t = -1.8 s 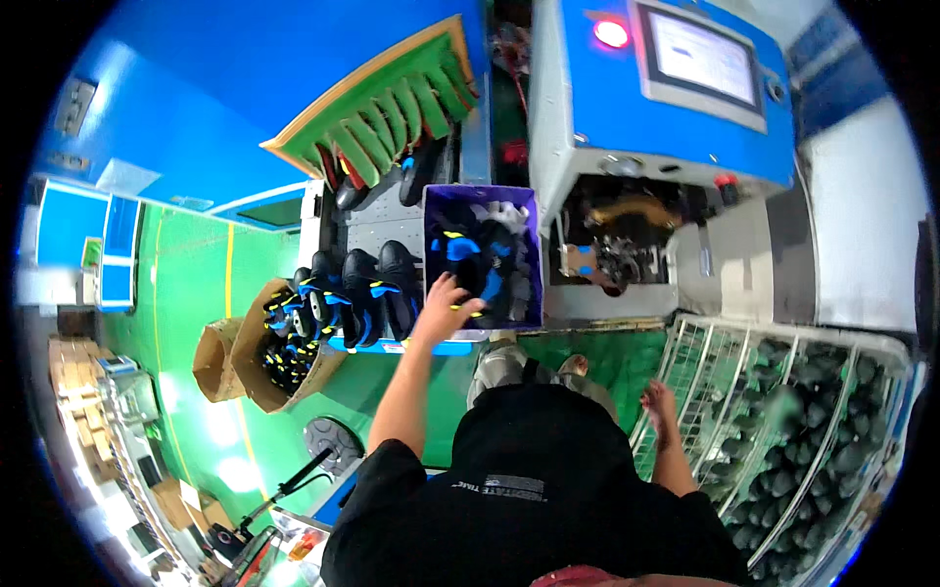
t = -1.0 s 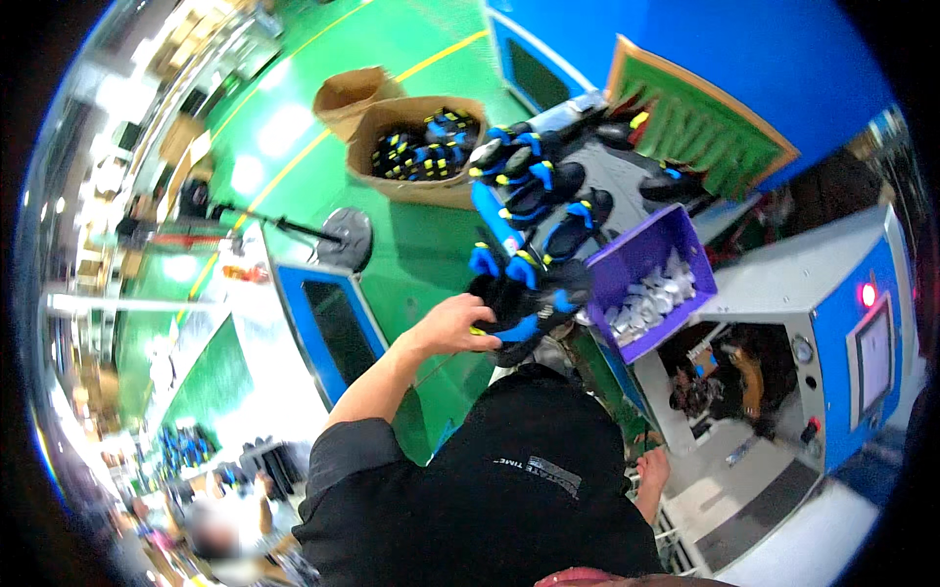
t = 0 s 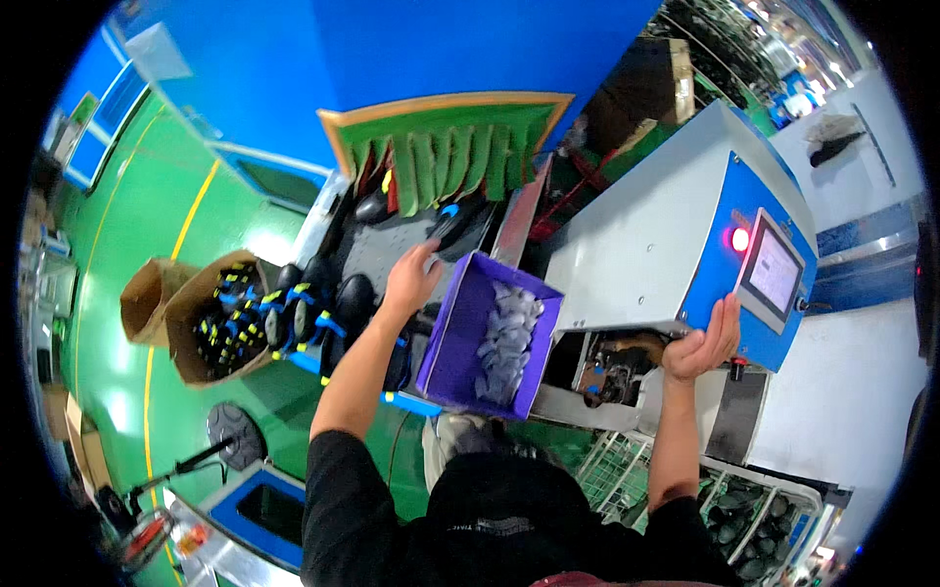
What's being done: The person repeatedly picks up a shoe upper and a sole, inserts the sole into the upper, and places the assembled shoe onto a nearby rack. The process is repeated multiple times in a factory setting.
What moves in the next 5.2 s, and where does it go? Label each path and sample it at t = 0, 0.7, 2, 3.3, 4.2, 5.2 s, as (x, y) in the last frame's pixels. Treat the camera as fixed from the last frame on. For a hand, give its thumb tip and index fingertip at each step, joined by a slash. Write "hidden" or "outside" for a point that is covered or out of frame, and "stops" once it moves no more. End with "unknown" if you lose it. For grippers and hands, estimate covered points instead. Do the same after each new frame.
black and blue shoe: (458, 223) (458, 230) (633, 463) (632, 391) (550, 478) (573, 496)
green shoe last: hidden hidden (623, 432) hidden (618, 411) hidden
left hand: (433, 269)/(428, 251) (447, 251)/(430, 243) (596, 434)/(594, 437) (497, 366)/(489, 369) (558, 450)/(549, 457) (593, 488)/(576, 472)
right hand: (703, 330)/(724, 300) (678, 344)/(710, 318) (648, 477)/(630, 448) (617, 389)/(667, 365) (613, 439)/(615, 416) outside

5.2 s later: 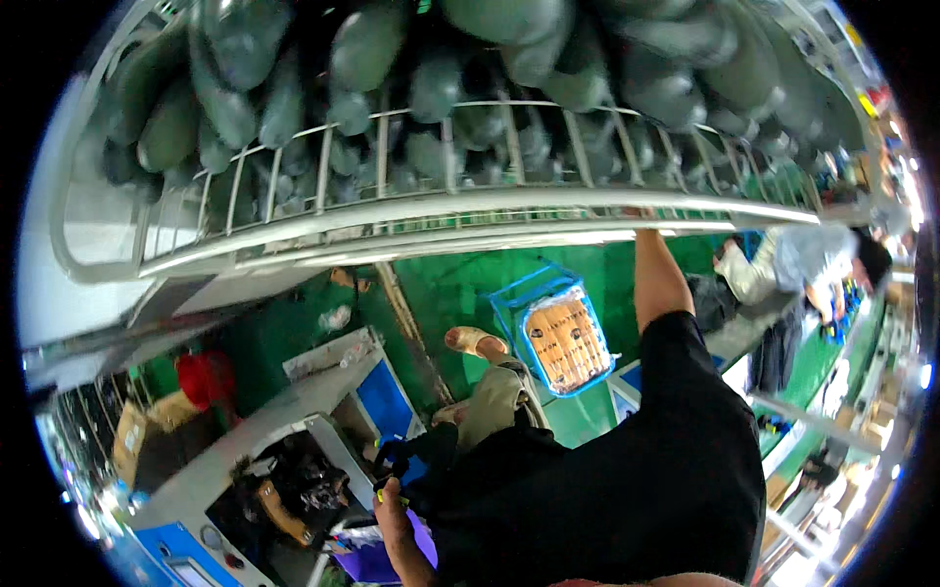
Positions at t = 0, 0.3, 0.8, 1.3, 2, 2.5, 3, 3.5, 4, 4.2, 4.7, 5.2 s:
black and blue shoe: (419, 458) (412, 454) (392, 566) stops
black and blue shoe: outside outside outside outside (356, 583) outside (346, 554) (326, 548) (301, 533) (298, 522) (346, 514) (340, 539)
green shoe last: hidden hidden hidden hidden hidden outside (363, 533) (346, 530) (346, 516) (345, 511) (345, 497) (347, 518)
left hand: (392, 477)/(395, 478) (408, 465)/(414, 470) outside/(410, 582) (403, 564)/(406, 563) (372, 569)/(374, 577) outside/(359, 586) (394, 564)/(409, 558) (345, 528)/(346, 524) (389, 529)/(399, 524) (380, 534)/(392, 528) (359, 545)/(371, 527) (369, 546)/(379, 521)
right hand: (633, 185)/(651, 165) (612, 175)/(621, 153) (419, 376)/(409, 357) (264, 586)/outside outside outside/(329, 581) (350, 502)/(342, 485) (335, 529)/(296, 500) (311, 509)/(266, 502) (302, 504)/(260, 491) (329, 493)/(335, 483) (337, 502)/(327, 480)

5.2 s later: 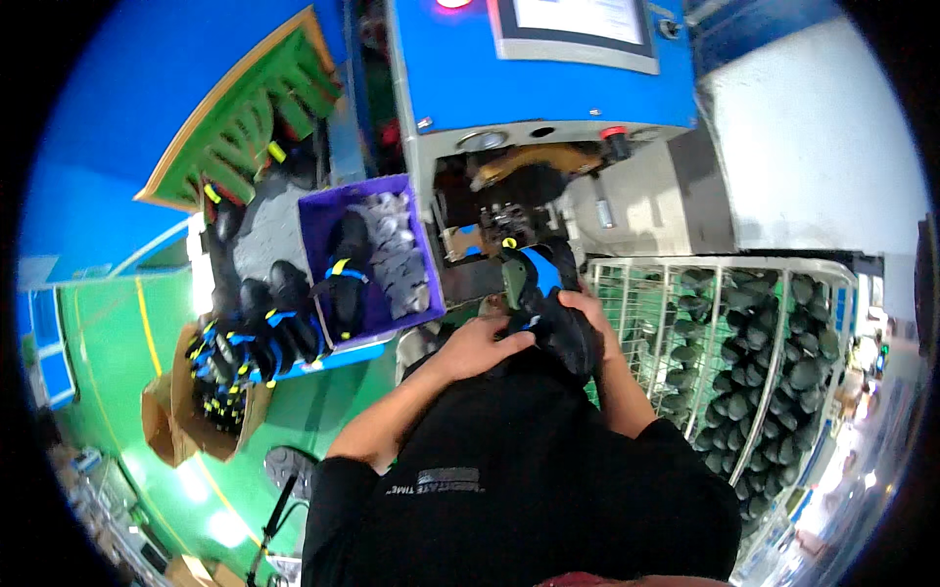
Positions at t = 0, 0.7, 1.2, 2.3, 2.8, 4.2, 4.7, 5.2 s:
black and blue shoe: (347, 274) (347, 274) (347, 274) (347, 274) (347, 274) (347, 274) (336, 266) (332, 347)
black and blue shoe: (555, 305) (542, 239) (540, 226) (489, 356) (578, 379) (366, 275) (386, 251) (399, 307)
green shoe last: (514, 282) hidden hidden (571, 325) (631, 483) hidden hidden hidden
left hand: (531, 336)/(514, 327) (476, 313)/(464, 315) (472, 301)/(465, 305) (467, 311)/(469, 325) (583, 343)/(549, 342) (369, 339)/(353, 321) (390, 309)/(378, 300) (398, 400)/(370, 389)
right hand: (563, 293)/(555, 269) (525, 231)/(550, 173) (531, 227)/(568, 182) (571, 363)/(586, 333) (621, 476)/(627, 486) (577, 341)/(576, 331) (551, 346)/(547, 338) (572, 306)/(569, 303)

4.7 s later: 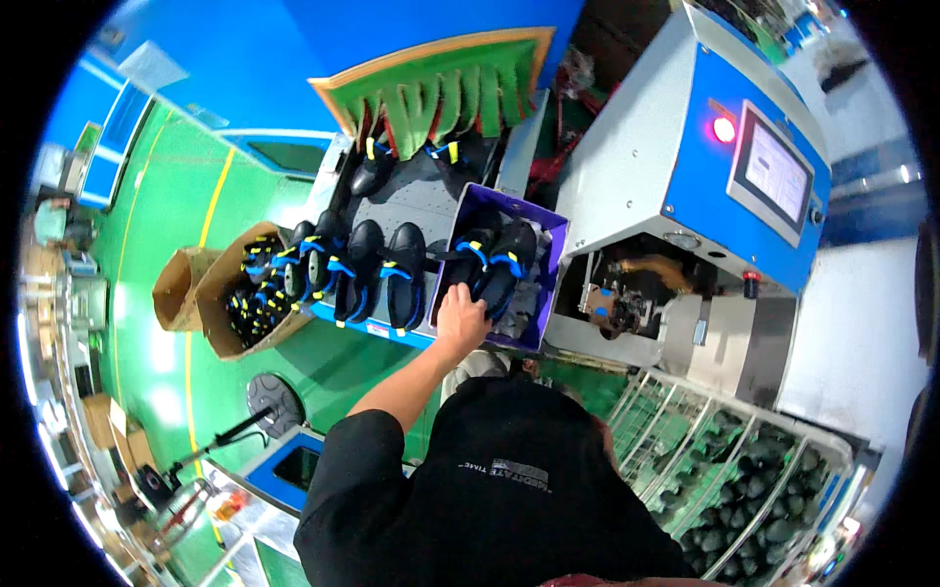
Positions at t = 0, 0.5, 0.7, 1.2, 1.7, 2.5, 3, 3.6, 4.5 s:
black and blue shoe: (467, 257) (449, 327) (382, 415) (291, 583) (289, 578) (289, 578) (289, 578) (289, 578) hidden
black and blue shoe: (507, 267) (517, 319) (429, 384) (295, 567) outside outside outside outside hidden
pair of black and blue shoes: (382, 273) (382, 273) (382, 273) (382, 273) (382, 273) (379, 352) (374, 564) (384, 567) (384, 567)
black and blue shoe: (460, 156) (460, 156) (460, 156) (460, 156) (460, 156) (460, 156) (460, 156) (460, 156) (447, 175)
left hand: (490, 319)/(482, 305) (478, 400)/(455, 379) (427, 462)/(405, 455) (302, 579)/(309, 583) (390, 323)/(372, 298) (414, 385)/(399, 385) (394, 551)/(395, 561) (403, 462)/(393, 454) (451, 165)/(429, 166)
right hand: (585, 418)/(583, 410) (617, 393)/(615, 390) (608, 372)/(606, 367) (603, 343)/(599, 334) (611, 391)/(608, 388) (608, 397)/(605, 396) (608, 354)/(608, 354) (591, 377)/(588, 359) (682, 262)/(711, 228)

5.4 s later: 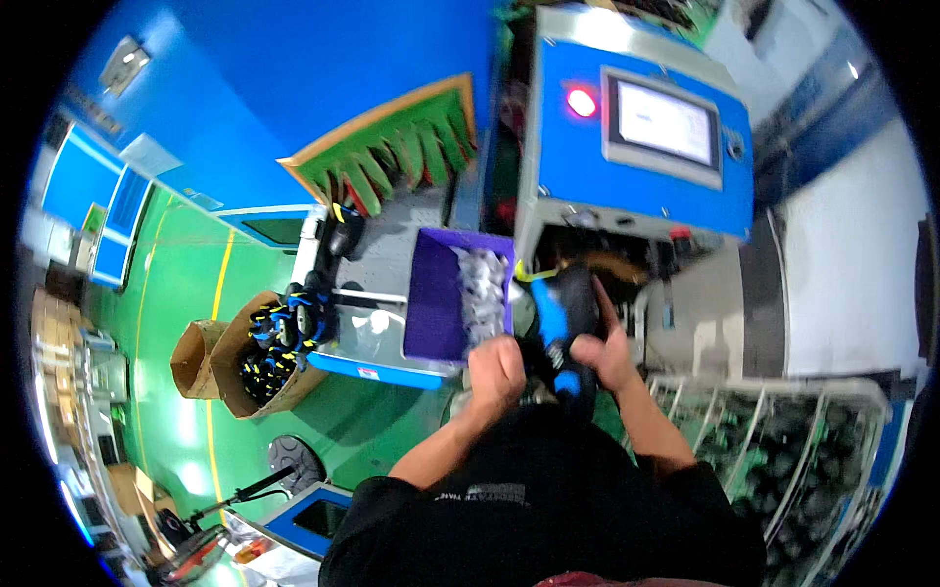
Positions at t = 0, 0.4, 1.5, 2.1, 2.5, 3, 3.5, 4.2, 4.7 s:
black and blue shoe: (562, 335) (613, 390) (608, 280) (570, 431) (524, 388) (596, 441) (595, 473) (594, 473) (579, 461)
green shoe last: hidden (576, 383) hidden (596, 339) (595, 354) (613, 576) hidden hidden hidden
left hand: (506, 338)/(502, 355) (577, 359)/(573, 370) (479, 315)/(474, 322) (567, 389)/(570, 406) (522, 349)/(525, 364) (609, 431)/(588, 427) (615, 466)/(598, 449) (602, 471)/(590, 462) (587, 455)/(570, 444)
right hand: (576, 341)/(588, 288) (625, 396)/(619, 359) (583, 309)/(627, 270) (603, 399)/(632, 388) (583, 393)/(606, 367) outside/(596, 579) outside outside (627, 543)/(628, 548)

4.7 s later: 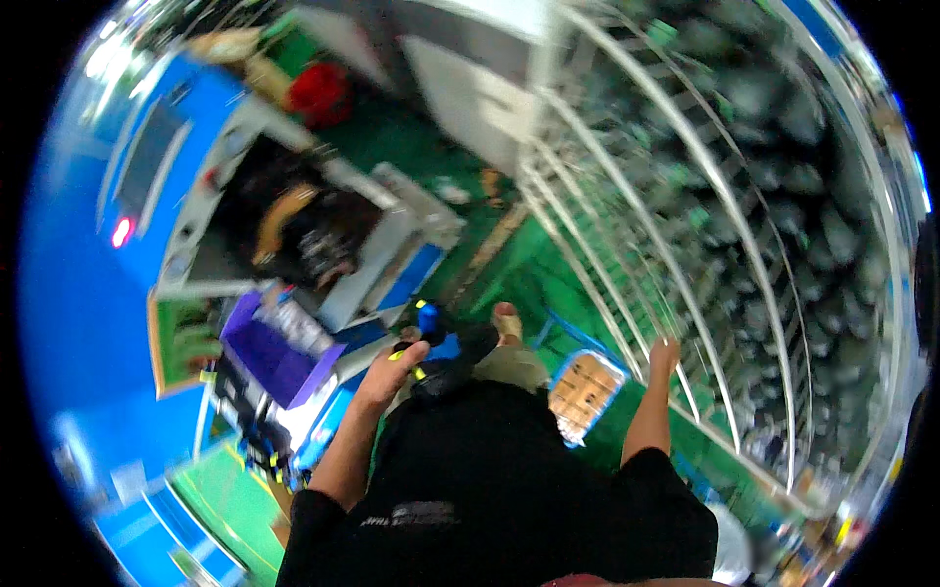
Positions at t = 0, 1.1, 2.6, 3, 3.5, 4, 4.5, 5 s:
black and blue shoe: (445, 352) (275, 420) stops
black and blue shoe: hidden (232, 365) (359, 294) (371, 290) (347, 234) (340, 234) (333, 306) (380, 340)
green shoe last: hidden hidden (343, 315) (343, 305) (336, 281) (329, 258) (324, 236) (322, 258)
small white heel insert: hidden hidden (300, 307) (295, 303) (307, 340) hidden hidden hidden
left hand: (421, 348)/(420, 347) (236, 361)/(222, 367) (331, 355)/(343, 368) (318, 298)/(332, 296) (329, 341)/(336, 353) (307, 341)/(301, 347) (323, 300)/(362, 305) (336, 322)/(362, 321)
right hand: (659, 338)/(669, 339) (179, 262)/(168, 230) (384, 271)/(382, 256) (354, 278)/(355, 237) (319, 247)/(306, 188) (316, 239)/(298, 194) (360, 336)/(324, 298) (328, 278)/(334, 244)

